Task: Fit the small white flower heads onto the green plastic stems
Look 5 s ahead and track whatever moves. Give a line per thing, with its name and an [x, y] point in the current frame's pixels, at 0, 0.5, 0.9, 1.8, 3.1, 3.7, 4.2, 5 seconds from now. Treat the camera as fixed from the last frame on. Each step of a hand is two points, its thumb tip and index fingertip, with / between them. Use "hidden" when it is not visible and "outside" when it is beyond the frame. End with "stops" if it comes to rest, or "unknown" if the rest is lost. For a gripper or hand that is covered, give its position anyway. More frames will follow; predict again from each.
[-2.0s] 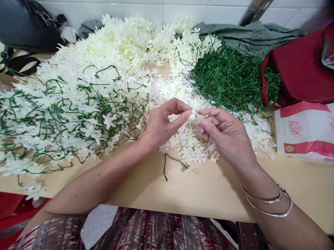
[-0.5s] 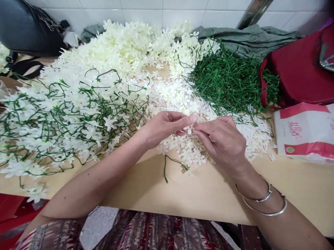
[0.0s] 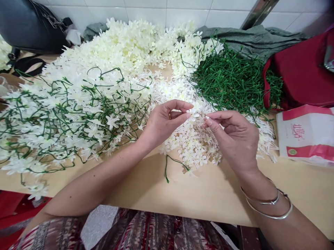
white flower head: [192, 113] [201, 120] [204, 119] [205, 121] [212, 115] [212, 116] [216, 112] [210, 119]
green plastic stem: [172, 158] [172, 158] [172, 158] [172, 158] [172, 158] [175, 170] [182, 145] [187, 124]
left hand: [193, 116]/[192, 111] [203, 122]/[197, 121] [210, 124]/[201, 121] [207, 123]/[202, 123] [185, 140]/[189, 141] [187, 174]/[194, 172] [192, 131]/[191, 132] [190, 127]/[189, 128]
right hand: [206, 121]/[206, 117] [200, 122]/[209, 119] [201, 121]/[210, 113] [202, 121]/[207, 123] [212, 115]/[216, 115] [211, 115]/[216, 116] [215, 113]/[220, 114] [209, 119]/[212, 118]

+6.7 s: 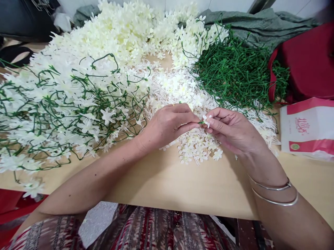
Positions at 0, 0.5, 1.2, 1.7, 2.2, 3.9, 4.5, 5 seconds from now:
white flower head: hidden hidden hidden hidden hidden hidden [190, 110] [198, 120]
left hand: [199, 126]/[198, 123] [198, 125]/[195, 127] [197, 124]/[195, 125] [201, 123]/[197, 122] [199, 125]/[196, 124] [113, 114]/[110, 101] [182, 113]/[188, 106] [194, 125]/[195, 115]
right hand: [206, 121]/[207, 122] [199, 122]/[202, 123] [199, 123]/[202, 123] [202, 118]/[201, 116] [201, 122]/[203, 123] [200, 117]/[190, 111] [200, 112]/[190, 109] [204, 121]/[201, 119]

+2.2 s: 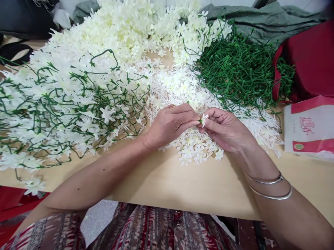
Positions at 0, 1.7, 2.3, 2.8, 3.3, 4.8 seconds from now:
white flower head: hidden hidden [191, 109] [199, 118] [201, 119] [205, 124]
left hand: [200, 124]/[197, 123] [112, 112]/[108, 98] [183, 112]/[189, 104] [195, 124]/[196, 113] [194, 125]/[194, 117] [210, 128]/[201, 126]
right hand: [202, 121]/[205, 122] [201, 115]/[191, 109] [201, 111]/[191, 107] [205, 120]/[202, 117] [210, 116]/[209, 114] [199, 125]/[205, 124]

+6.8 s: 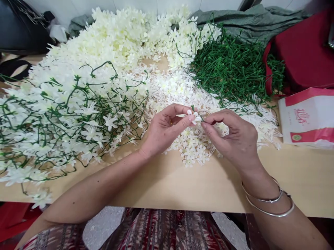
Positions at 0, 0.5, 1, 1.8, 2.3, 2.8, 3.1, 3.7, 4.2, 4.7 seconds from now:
white flower head: [195, 117] [196, 119] [177, 102] [175, 92] [192, 113] [187, 110] [187, 110] [191, 113] [196, 120] [192, 114]
green plastic stem: [204, 118] [229, 115] [244, 108] [185, 107] [160, 107] stops
left hand: [202, 119]/[193, 119] [205, 119]/[193, 120] [184, 104]/[178, 104] [183, 99]/[177, 96] [198, 115]/[190, 115] [190, 114]/[187, 114] [192, 113]/[187, 113] [192, 114]/[189, 114] [196, 122]/[196, 121] [194, 116]/[190, 114]
right hand: [204, 124]/[205, 128] [214, 116]/[218, 118] [229, 108]/[239, 110] [222, 114]/[215, 111] [212, 119]/[206, 117] [212, 120]/[211, 123] [220, 115]/[224, 117] [209, 121]/[214, 120] [197, 128]/[199, 129] [203, 123]/[208, 119]

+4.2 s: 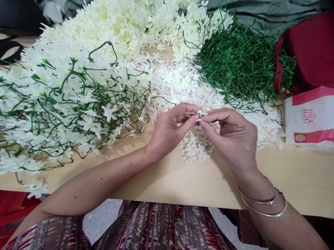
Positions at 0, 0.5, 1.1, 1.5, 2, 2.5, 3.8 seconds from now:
white flower head: [200, 115] [196, 108] [203, 114] [205, 117] [209, 117] [229, 106] [226, 123]
green plastic stem: [164, 98] [164, 98] [164, 98] [164, 98] [164, 98] [164, 98] [200, 108]
left hand: [200, 117]/[200, 115] [199, 110]/[194, 108] [204, 118]/[203, 114] [204, 121]/[211, 119] [201, 120]/[207, 120] [172, 91]/[181, 89] [187, 102]/[186, 104]
right hand: [201, 123]/[203, 124] [208, 117]/[214, 114] [208, 118]/[205, 121] [202, 120]/[214, 104] [206, 117]/[209, 119] [223, 108]/[233, 109] [220, 122]/[223, 121]

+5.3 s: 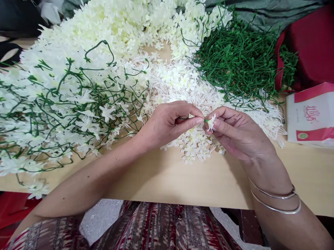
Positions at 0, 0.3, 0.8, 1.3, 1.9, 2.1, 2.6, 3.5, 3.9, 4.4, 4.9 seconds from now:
white flower head: [211, 123] [209, 123] [203, 120] [200, 120] [202, 142] [195, 154] stops
green plastic stem: [202, 122] [202, 121] [197, 122] [196, 123] [179, 133] [170, 143] stops
white flower head: hidden hidden hidden hidden hidden hidden [197, 115] [188, 101] [190, 104] stops
left hand: [206, 121]/[204, 125] [204, 122]/[201, 129] [200, 119]/[196, 126] [200, 120]/[196, 126] [201, 141]/[198, 145] [197, 144]/[194, 145] [195, 119]/[202, 116] [188, 104]/[189, 101] [190, 108]/[191, 101] [193, 108]/[194, 101] [194, 104]/[188, 101]
right hand: [209, 122]/[210, 121] [206, 123]/[208, 122] [201, 119]/[201, 120] [198, 118]/[199, 121] [225, 106]/[227, 105] [209, 111]/[209, 105] [203, 118]/[199, 120] [213, 116]/[210, 116] [218, 110]/[216, 108] [204, 117]/[205, 115] [212, 112]/[212, 109]

